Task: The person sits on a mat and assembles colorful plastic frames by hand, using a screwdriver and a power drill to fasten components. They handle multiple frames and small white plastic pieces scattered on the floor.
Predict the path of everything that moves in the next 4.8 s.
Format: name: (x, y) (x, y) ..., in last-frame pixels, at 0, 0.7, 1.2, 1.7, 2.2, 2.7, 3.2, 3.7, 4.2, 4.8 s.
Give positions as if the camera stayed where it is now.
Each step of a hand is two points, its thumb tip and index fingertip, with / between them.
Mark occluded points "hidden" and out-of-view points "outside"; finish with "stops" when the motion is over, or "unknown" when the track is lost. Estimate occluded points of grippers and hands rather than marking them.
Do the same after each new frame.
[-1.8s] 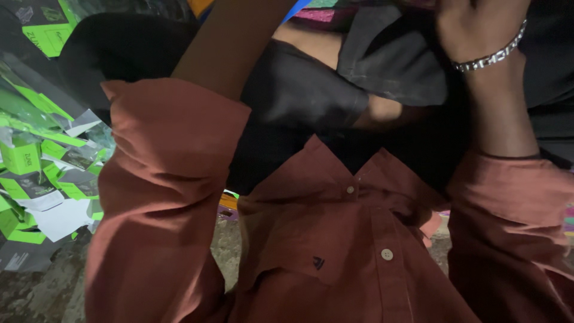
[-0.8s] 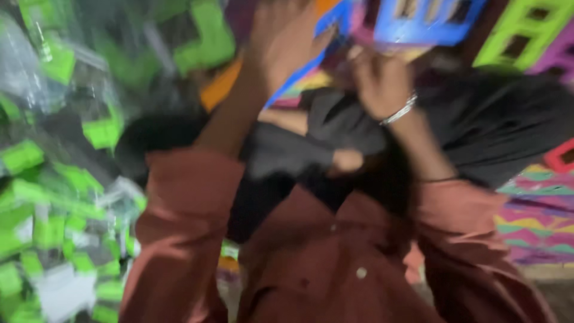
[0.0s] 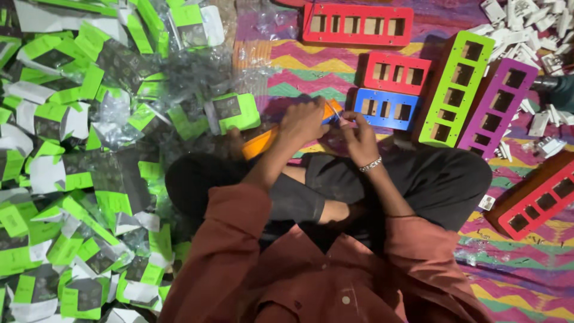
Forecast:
long blue and orange switch box frame: (289, 133) (282, 132) (284, 132) (273, 136) (293, 124) (285, 128) (290, 129) stops
small screwdriver: (339, 116) (330, 122) (326, 118) (322, 119) (318, 119) (328, 121) (337, 124) stops
left hand: (326, 129)/(319, 102) (317, 114)/(318, 94) (317, 115)/(318, 96) (308, 115)/(309, 100) (309, 113)/(311, 92) (321, 122)/(323, 101) (324, 118)/(311, 107) (326, 121)/(313, 110) stops
right hand: (343, 125)/(342, 120) (331, 129)/(331, 117) (329, 127)/(328, 113) (314, 143)/(318, 134) (315, 133)/(318, 117) (330, 118)/(328, 115) (333, 126)/(329, 114) (334, 126)/(330, 115) (333, 128)/(328, 120) (337, 126)/(336, 118)

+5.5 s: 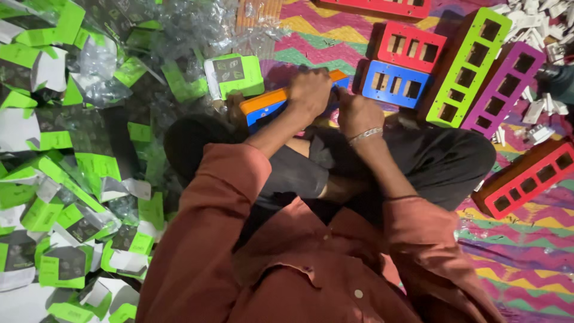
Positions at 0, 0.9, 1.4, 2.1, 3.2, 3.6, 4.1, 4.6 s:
small screwdriver: (340, 93) (342, 103) (333, 107) (340, 105) (340, 101) (342, 98) (345, 98) (362, 110)
left hand: (323, 88)/(319, 82) (334, 97)/(318, 76) (326, 93)/(318, 77) (327, 90)/(320, 78) (319, 91)/(318, 84) (324, 95)/(321, 91) (328, 98)/(320, 93) (330, 97)/(316, 88)
right hand: (341, 97)/(341, 96) (345, 102)/(338, 103) (337, 106)/(331, 114) (342, 103)/(335, 102) (346, 102)/(346, 106) (347, 101)/(344, 96) (349, 120)/(350, 95) (365, 129)/(363, 107)

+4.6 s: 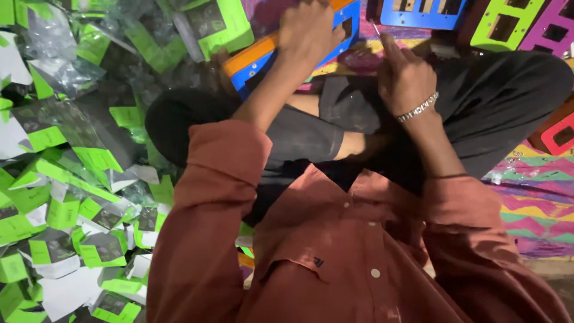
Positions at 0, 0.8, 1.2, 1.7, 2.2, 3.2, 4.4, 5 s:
long blue and orange switch box frame: (291, 45) (294, 48) (290, 44) (294, 42) (295, 44) (294, 45) (291, 45) (281, 51)
small screwdriver: (381, 38) (355, 35) (352, 29) (354, 34) (357, 34) (353, 32) (377, 30) (365, 51)
left hand: (340, 27)/(321, 16) (334, 24)/(320, 8) (338, 28)/(319, 8) (326, 23)/(320, 6) (347, 26)/(322, 5) (345, 31)/(319, 9) (340, 24)/(317, 9) (338, 31)/(304, 10)
right hand: (387, 63)/(384, 33) (361, 53)/(356, 30) (355, 41)/(354, 40) (356, 38)/(346, 33) (363, 29)/(350, 29) (357, 35)/(346, 36) (372, 39)/(380, 26) (462, 37)/(463, 15)

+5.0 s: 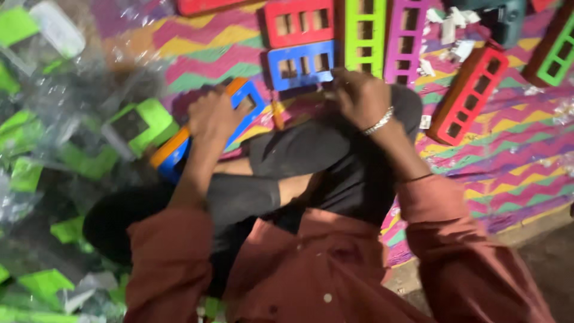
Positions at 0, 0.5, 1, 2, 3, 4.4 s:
long blue and orange switch box frame: (208, 130) (202, 136) (198, 136) (202, 132) (219, 121) (225, 117)
teal power drill: (498, 13) outside outside outside (307, 131) (297, 136)
left hand: (250, 103)/(218, 94) (247, 108)/(214, 103) (243, 110)/(211, 98) (248, 106)/(224, 93) (247, 95)/(230, 92) (248, 92)/(233, 88)
right hand: (340, 87)/(334, 72) (465, 5)/outside (473, 16)/(472, 24) (559, 113)/(546, 91) (322, 164)/(328, 152) (315, 168)/(322, 153)

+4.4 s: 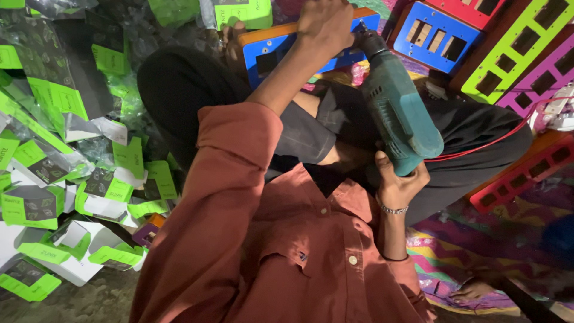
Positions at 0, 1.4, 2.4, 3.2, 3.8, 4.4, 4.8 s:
long blue and orange switch box frame: (309, 47) (315, 55) (318, 55) (316, 51) (303, 49) (294, 51) (297, 46)
teal power drill: (401, 109) (404, 118) (413, 118) (439, 107) outside outside outside
left hand: (348, 35)/(338, 21) (349, 33)/(351, 21) (346, 36)/(348, 30) (346, 55)/(346, 24) (344, 70)/(351, 23) (340, 58)/(335, 19) (341, 60)/(331, 23)
right hand: (381, 150)/(393, 140) (412, 166)/(424, 125) (421, 162)/(438, 131) (427, 159)/(440, 144) outside outside outside

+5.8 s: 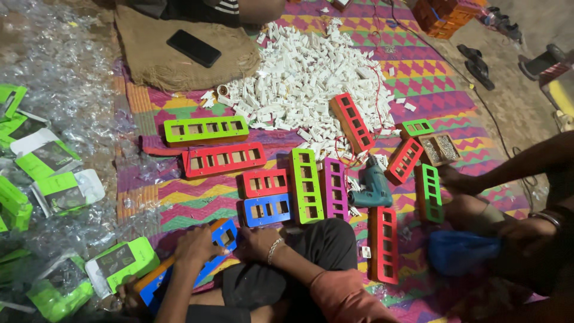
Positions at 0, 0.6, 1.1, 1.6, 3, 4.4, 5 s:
long blue and orange switch box frame: (187, 266) (175, 258) (179, 261) (189, 265) (201, 264) stops
small screwdriver: (238, 244) (225, 238) (239, 232) (233, 240) (237, 239) stops
left hand: (225, 254)/(206, 235) (210, 237)/(185, 224) (216, 241)/(193, 222) (224, 254)/(210, 222) (232, 255)/(213, 234) stops
right hand: (241, 252)/(243, 227) (226, 255)/(225, 239) (238, 245)/(238, 231) (241, 246)/(236, 232) (247, 252)/(238, 237) (246, 250)/(242, 240) (248, 249)/(243, 239)

